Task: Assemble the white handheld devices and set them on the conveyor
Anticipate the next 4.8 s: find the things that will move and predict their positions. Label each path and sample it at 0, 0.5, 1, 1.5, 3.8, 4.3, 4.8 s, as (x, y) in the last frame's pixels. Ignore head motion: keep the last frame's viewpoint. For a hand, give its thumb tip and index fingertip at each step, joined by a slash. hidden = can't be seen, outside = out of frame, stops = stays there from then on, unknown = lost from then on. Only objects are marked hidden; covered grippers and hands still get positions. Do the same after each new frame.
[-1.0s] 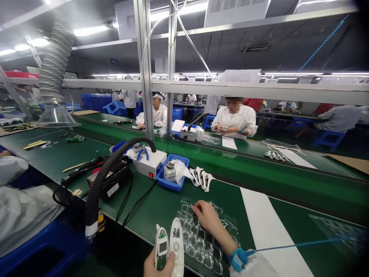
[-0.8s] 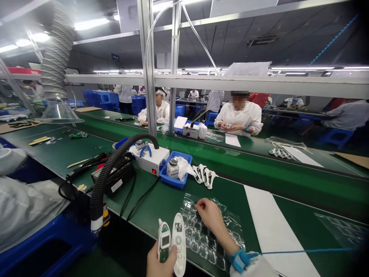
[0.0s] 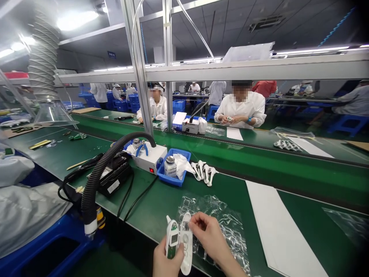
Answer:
white device body with green circuit board: (172, 239) (171, 241) (128, 262) (87, 272) hidden hidden (267, 261)
white front cover with buttons: (186, 243) (186, 244) (148, 252) (100, 258) hidden hidden (276, 273)
small clear display lens: (187, 225) (186, 226) (147, 236) (97, 247) hidden hidden hidden
left hand: (183, 242)/(181, 241) (182, 243)/(180, 243) (137, 255)/(140, 252) (78, 258)/(96, 265) unknown
right hand: (189, 223)/(191, 229) (187, 228)/(194, 229) (141, 251)/(142, 260) (102, 241)/(100, 264) unknown

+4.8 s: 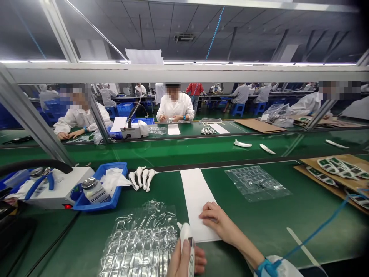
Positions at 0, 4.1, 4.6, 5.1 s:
white device body with green circuit board: (185, 246) (157, 149) stops
white front cover with buttons: (191, 252) (157, 147) stops
right hand: (203, 218)/(200, 221) (208, 203)/(204, 190) (210, 204)/(204, 191) (208, 201)/(204, 193)

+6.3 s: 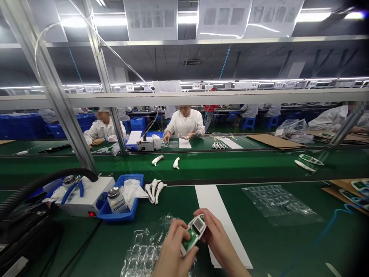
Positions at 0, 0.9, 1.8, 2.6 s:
white device body with green circuit board: (193, 235) (181, 249) (179, 265) (164, 266)
left hand: (190, 245)/(189, 244) (180, 262)/(178, 241) (176, 262)/(181, 254) (167, 258)/(173, 256)
right hand: (204, 211)/(195, 217) (184, 254)/(184, 263) (190, 248)/(194, 264) (191, 223)/(186, 224)

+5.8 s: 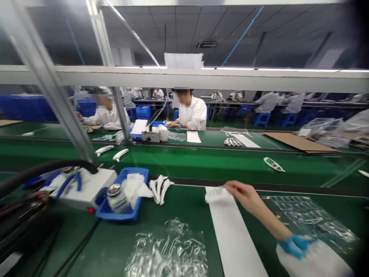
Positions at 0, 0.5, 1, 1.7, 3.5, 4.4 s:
white front cover with buttons: (217, 195) hidden hidden outside hidden hidden
small clear display lens: hidden hidden hidden (144, 245) outside outside
right hand: (228, 188)/(226, 189) (149, 249)/(146, 258) (146, 243)/(145, 249) (148, 239)/(146, 249) outside outside

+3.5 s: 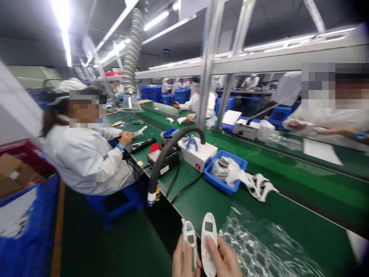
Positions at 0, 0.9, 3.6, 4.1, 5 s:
white device body with green circuit board: (189, 245) (132, 230) hidden hidden outside
white front cover with buttons: (209, 243) (142, 223) hidden hidden outside
white device body with green circuit board: hidden hidden (324, 170) (314, 207) (314, 207)
small clear display lens: (209, 227) (140, 215) hidden hidden hidden
left hand: (184, 238)/(191, 236) (129, 217)/(141, 225) unknown
right hand: (204, 237)/(199, 242) (146, 209)/(141, 224) (306, 174)/(307, 172) (307, 195)/(305, 200) outside

